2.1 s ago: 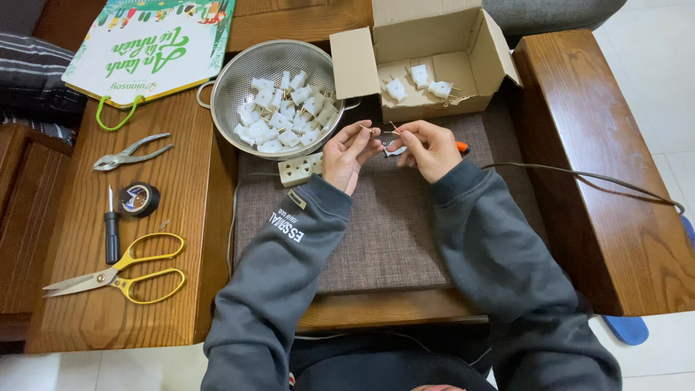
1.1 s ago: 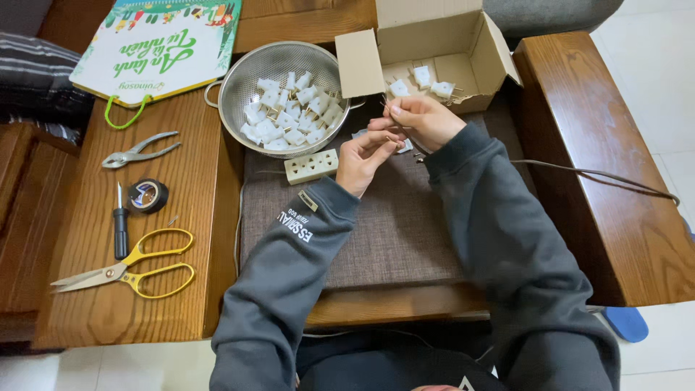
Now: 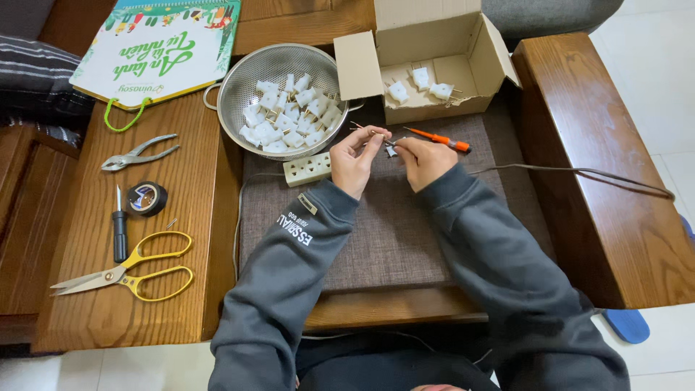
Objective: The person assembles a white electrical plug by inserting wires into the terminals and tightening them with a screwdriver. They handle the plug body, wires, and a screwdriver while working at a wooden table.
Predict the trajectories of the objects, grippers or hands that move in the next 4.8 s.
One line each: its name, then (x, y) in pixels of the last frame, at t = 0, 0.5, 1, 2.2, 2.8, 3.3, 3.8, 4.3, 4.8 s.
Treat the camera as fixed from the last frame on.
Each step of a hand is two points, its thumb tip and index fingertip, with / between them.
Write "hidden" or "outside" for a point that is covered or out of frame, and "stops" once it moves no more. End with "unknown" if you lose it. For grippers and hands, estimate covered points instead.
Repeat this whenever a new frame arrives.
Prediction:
right hand: (397, 149)/(396, 146) (393, 150)/(388, 161) (391, 150)/(388, 158) (393, 154)/(392, 163) (392, 157)/(389, 149) (386, 149)/(383, 148) (387, 145)/(381, 139) (398, 120)/(395, 117) (399, 134)/(399, 131)

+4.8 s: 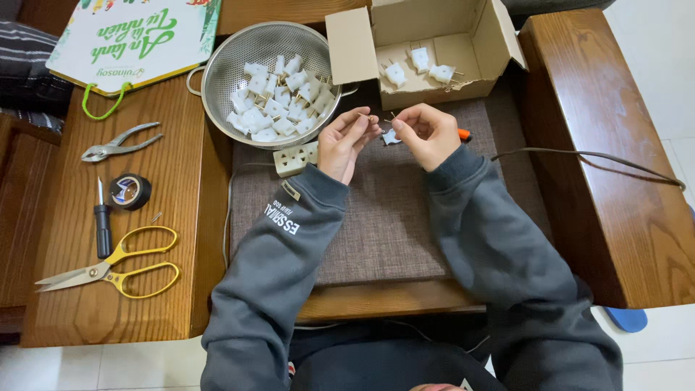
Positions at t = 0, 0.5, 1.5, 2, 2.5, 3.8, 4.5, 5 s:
brass plug pin: (391, 117) (388, 121) (387, 123) (385, 125) (390, 125) (379, 127) (360, 115) (359, 114)
left hand: (365, 117)/(369, 109) (373, 121)/(373, 112) (377, 122)/(376, 113) (381, 127)/(379, 116) (382, 127)/(383, 119) (383, 129)/(387, 123) (369, 119)/(374, 113) (367, 120)/(374, 115)
right hand: (394, 122)/(394, 118) (391, 127)/(391, 124) (389, 127)/(389, 126) (389, 129)/(390, 127) (396, 121)/(393, 123) (389, 128)/(397, 127) (390, 132)/(390, 132) (388, 133)/(387, 133)

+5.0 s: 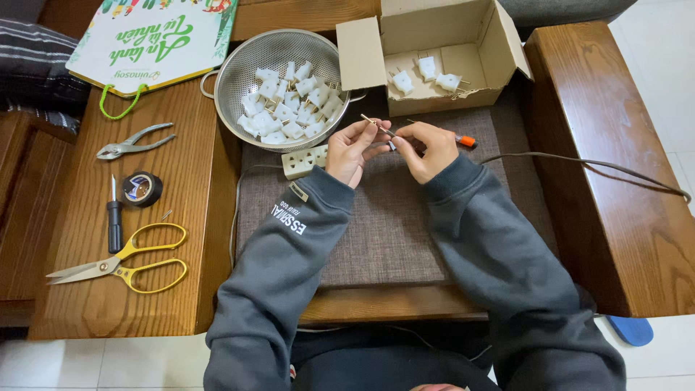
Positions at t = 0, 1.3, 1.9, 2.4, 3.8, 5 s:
orange screwdriver: (463, 139) (463, 139) (463, 139) (441, 131) (440, 123) (440, 121)
brass plug pin: (367, 118) (387, 131) (386, 132) (377, 121) (378, 123) (382, 126)
left hand: (375, 124)/(381, 120) (391, 140)/(395, 135) (391, 142)/(395, 137) (382, 128)/(386, 125) (384, 130)/(388, 125) (388, 133)/(389, 128)
right hand: (394, 137)/(393, 137) (396, 134)/(396, 133) (397, 136)/(397, 134) (448, 135)/(451, 126) (449, 109)/(453, 113) (450, 110)/(461, 99)

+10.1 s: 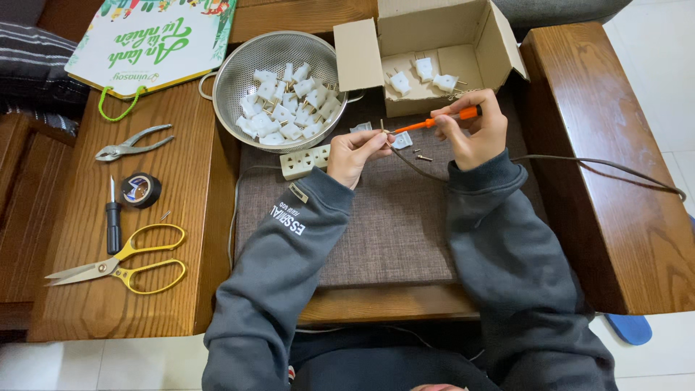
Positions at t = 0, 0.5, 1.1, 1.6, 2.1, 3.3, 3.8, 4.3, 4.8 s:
brown electrical cord: (554, 157) (551, 157) (551, 157) (549, 156) (547, 156) (534, 159) (530, 171) (539, 164) (540, 166)
orange screwdriver: (437, 121) (451, 104) (448, 116) (455, 137) stops
brass plug pin: (382, 126) (375, 124) (371, 127) (372, 130) (377, 129) (350, 114) (359, 102) (384, 115) (388, 119)
left hand: (386, 135)/(388, 130) (383, 131)/(387, 125) (385, 134)/(382, 124) (386, 134)/(382, 125) (392, 139)/(385, 118) (370, 123)/(372, 119) (364, 121)/(367, 113) (383, 133)/(386, 127) (392, 140)/(389, 131)
right hand: (437, 114)/(454, 108) (457, 94)/(473, 95) (455, 130)/(463, 123) (427, 122)/(433, 118) (395, 151)/(397, 147) (394, 149)/(395, 148) (369, 159)/(365, 161) (391, 127)/(388, 114) (393, 136)/(395, 132)

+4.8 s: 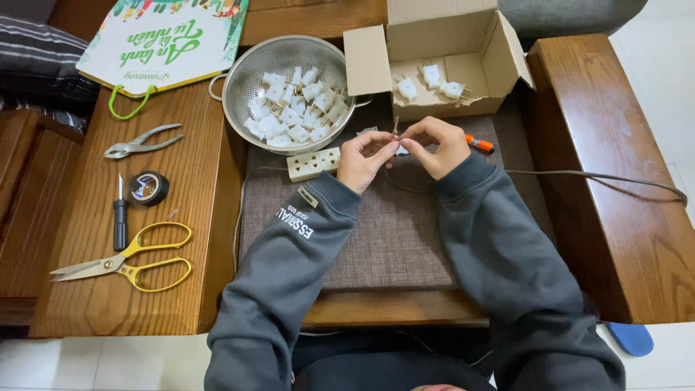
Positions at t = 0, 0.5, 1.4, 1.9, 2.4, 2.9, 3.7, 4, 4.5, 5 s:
brass plug pin: (396, 124) (396, 130) (401, 131) (402, 134) (404, 133) (401, 128) (407, 136) (407, 132) (384, 119) (384, 123)
brass plug pin: (431, 162) (431, 162) (431, 162) (431, 162) (431, 162) (431, 162) (431, 162) (431, 162) (431, 162) (417, 148)
right hand: (401, 140)/(403, 136) (409, 140)/(409, 141) (401, 141)/(403, 142) (406, 141)/(412, 143) (407, 138)/(411, 146) (403, 139)/(408, 140) (408, 139)/(411, 150) (409, 137)/(411, 146) (427, 146)/(428, 137) (418, 148)/(419, 144)

